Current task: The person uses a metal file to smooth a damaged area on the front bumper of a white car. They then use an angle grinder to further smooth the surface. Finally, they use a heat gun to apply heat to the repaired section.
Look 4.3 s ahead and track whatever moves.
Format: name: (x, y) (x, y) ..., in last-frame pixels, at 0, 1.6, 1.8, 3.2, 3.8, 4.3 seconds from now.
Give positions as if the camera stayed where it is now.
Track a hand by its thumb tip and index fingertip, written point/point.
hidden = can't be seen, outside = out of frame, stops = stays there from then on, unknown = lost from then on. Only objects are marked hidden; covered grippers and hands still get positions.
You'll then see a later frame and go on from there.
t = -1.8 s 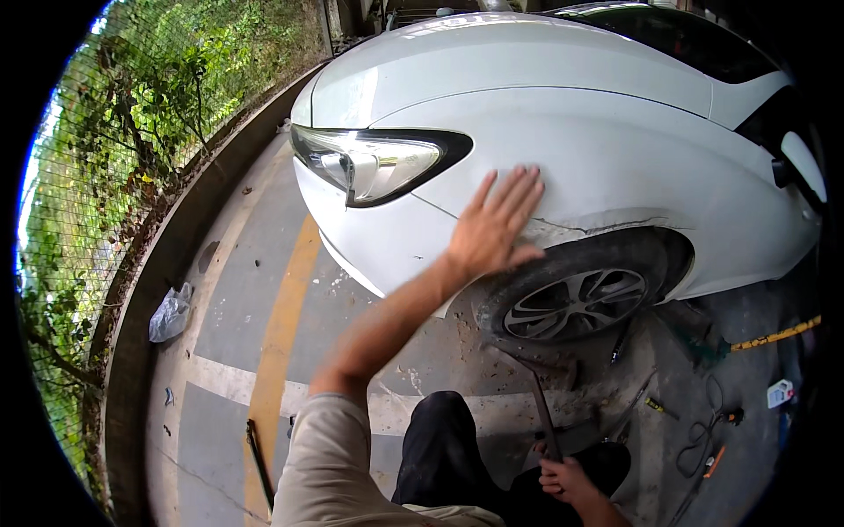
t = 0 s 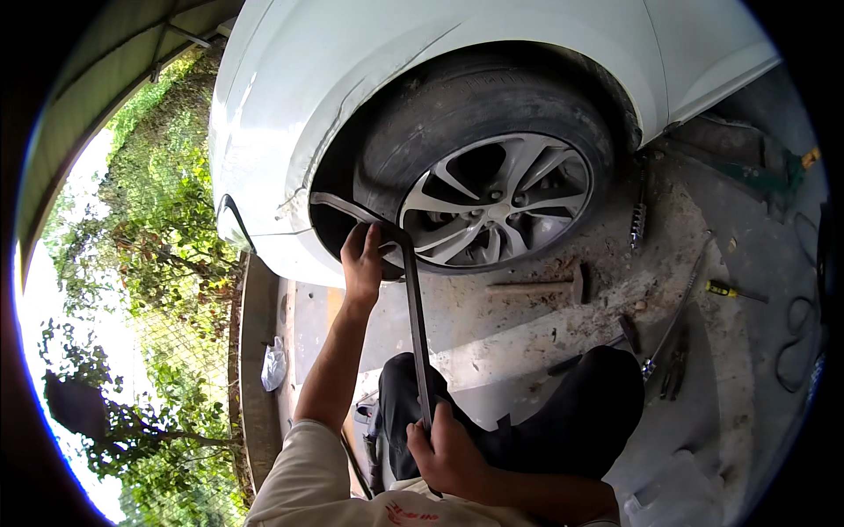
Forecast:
L-shaped metal pry bar: (417, 323) (413, 229) (413, 233) (397, 250) (405, 236) (381, 247)
left hand: (375, 225)/(383, 225) (384, 175)/(393, 168) (382, 176)/(390, 168) (376, 188)/(383, 177) (381, 196)/(389, 183) (387, 204)/(395, 182)
right hand: (410, 430)/(428, 424) (424, 332)/(431, 320) (414, 332)/(420, 324) (412, 343)/(416, 339) (434, 317)/(430, 307) (375, 351)/(380, 350)

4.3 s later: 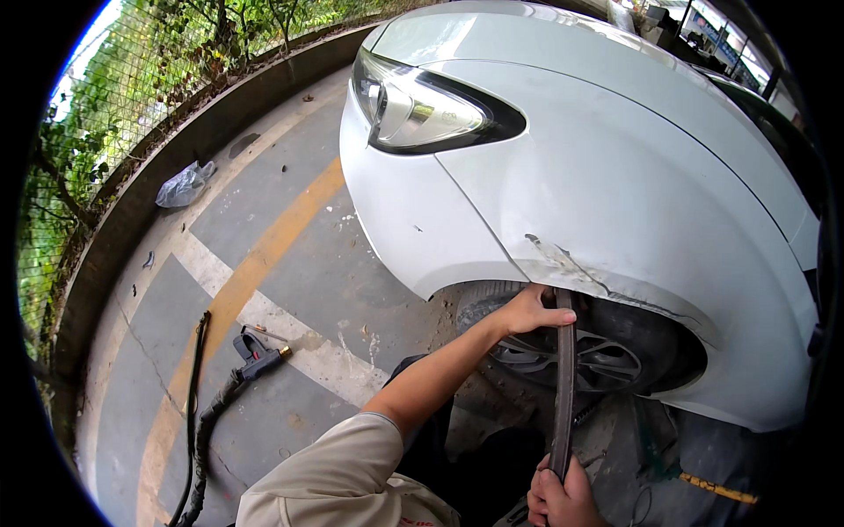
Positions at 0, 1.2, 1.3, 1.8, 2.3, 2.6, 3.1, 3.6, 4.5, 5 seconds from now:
L-shaped metal pry bar: (566, 372) (556, 378) (555, 372) (557, 375) (536, 389) (567, 451) outside (522, 516) stops
left hand: (572, 317)/(574, 289) (566, 298)/(554, 292) (566, 298)/(559, 284) (569, 298)/(561, 278) (549, 292)/(536, 281) (559, 312)/(559, 275) (557, 307)/(555, 270) (551, 300)/(553, 265) (554, 303)/(545, 261) (389, 419)/(385, 404)
right hand: (545, 480)/(545, 479) (548, 483)/(544, 476) (541, 470)/(541, 463) (540, 468)/(541, 461) (513, 482)/(506, 482) outside outside (482, 514)/(482, 517) outside outside

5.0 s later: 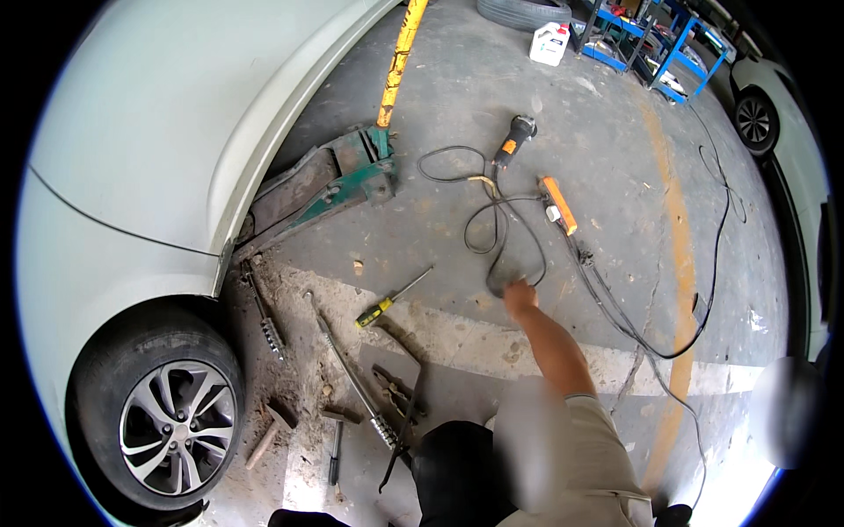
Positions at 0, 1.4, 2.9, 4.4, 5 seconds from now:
angle grinder: (514, 140) (456, 227) (228, 493) outside outside
black power cord: (501, 231) (446, 353) outside (326, 525) outside
right hand: (509, 305)/(508, 293) (437, 279)/(442, 259) (202, 512)/(199, 501) (328, 511)/(324, 511) unknown

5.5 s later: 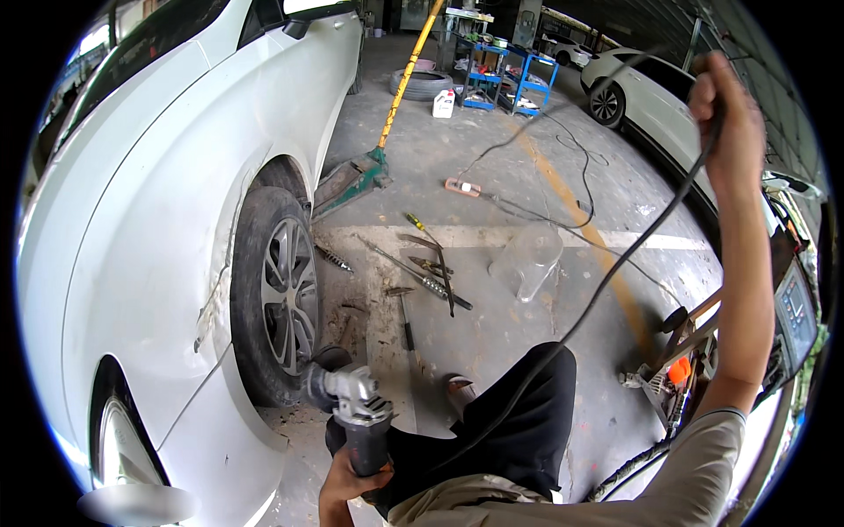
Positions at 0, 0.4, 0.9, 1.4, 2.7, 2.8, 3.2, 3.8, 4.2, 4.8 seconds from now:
angle grinder: (364, 424) (385, 416) (374, 399) (374, 395) (378, 324) (375, 309) (395, 319) (380, 364) (376, 338) (358, 318)
orange power strip: (463, 188) (469, 226) (473, 254) stops
black power cord: (633, 250) (589, 315) (559, 351) (491, 288) (518, 287) stops
left hand: (390, 479)/(383, 459) (412, 470)/(405, 452) (405, 439)/(394, 429) (410, 419)/(400, 424) (416, 358)/(370, 348) (432, 363)/(386, 337) (439, 395)/(420, 362) (430, 413)/(378, 401) (207, 378)/(140, 354) (236, 410)/(173, 398)

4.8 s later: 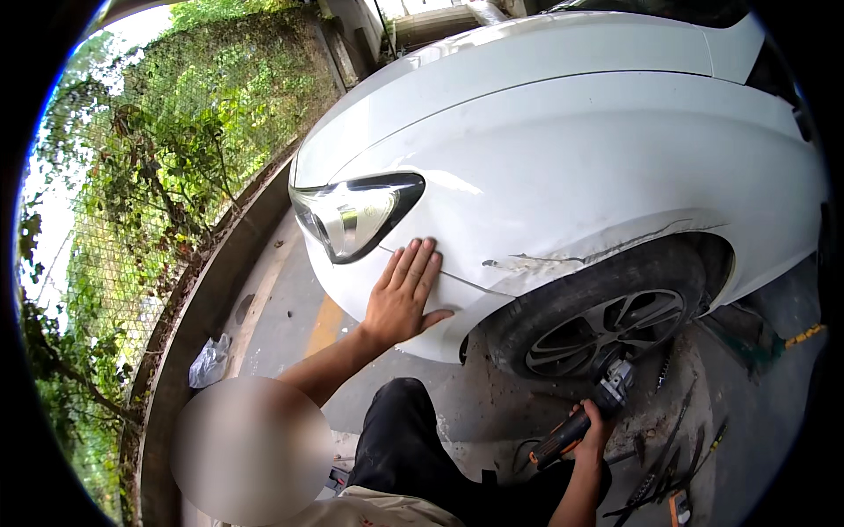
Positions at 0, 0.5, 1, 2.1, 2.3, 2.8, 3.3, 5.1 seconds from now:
angle grinder: (593, 411) (597, 409) (518, 401) (501, 360) (502, 358) (493, 360) (520, 347) (529, 325)
left hand: (452, 312)/(435, 251) (455, 376)/(441, 326) (504, 456)/(506, 414) (505, 434)/(506, 399) (510, 438)/(513, 403) (516, 438)/(518, 403) (529, 437)/(533, 404) (550, 419)/(554, 382)
right hand: (589, 402)/(597, 394) (597, 396)/(601, 393) (485, 404)/(504, 388) (472, 375)/(504, 352) (471, 376)/(505, 352) (470, 378)/(510, 348) (486, 369)/(524, 342) (511, 354)/(548, 331)

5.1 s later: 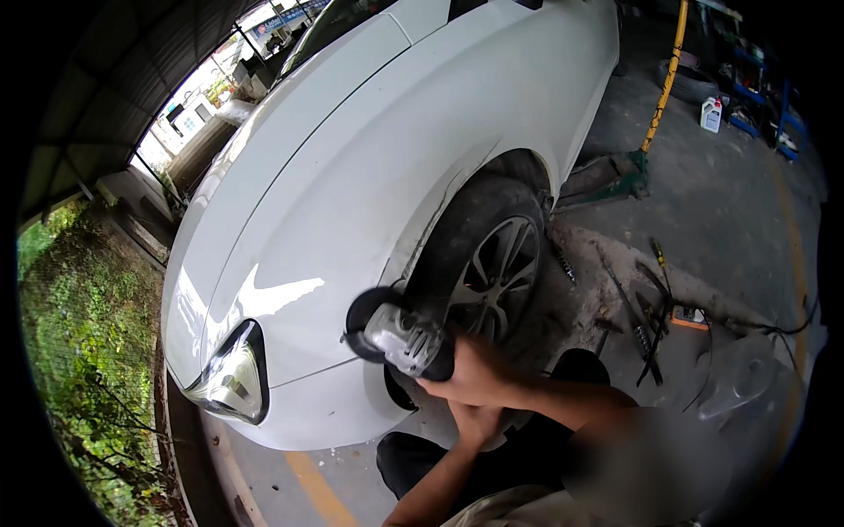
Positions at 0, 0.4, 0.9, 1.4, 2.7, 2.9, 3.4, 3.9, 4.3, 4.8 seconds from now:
angle grinder: (419, 348) (432, 330) (417, 376) (438, 361) (436, 366) (446, 352) (451, 344) (454, 339) (454, 339) (448, 352)
left hand: (504, 388)/(480, 364) (506, 392)/(482, 366) (507, 401)/(483, 378) (519, 402)/(497, 380) (529, 403)/(507, 379) (540, 395)/(515, 367) (551, 391)/(524, 357) (554, 388)/(530, 353) (549, 391)/(526, 356) (544, 397)/(519, 366)
right hand: (424, 379)/(435, 339) (426, 371)/(438, 329) (428, 400)/(433, 355) (437, 397)/(444, 355) (440, 400)/(450, 350) (445, 388)/(468, 333) (443, 391)/(475, 329) (445, 387)/(478, 324) (444, 389)/(477, 323) (439, 399)/(473, 335)

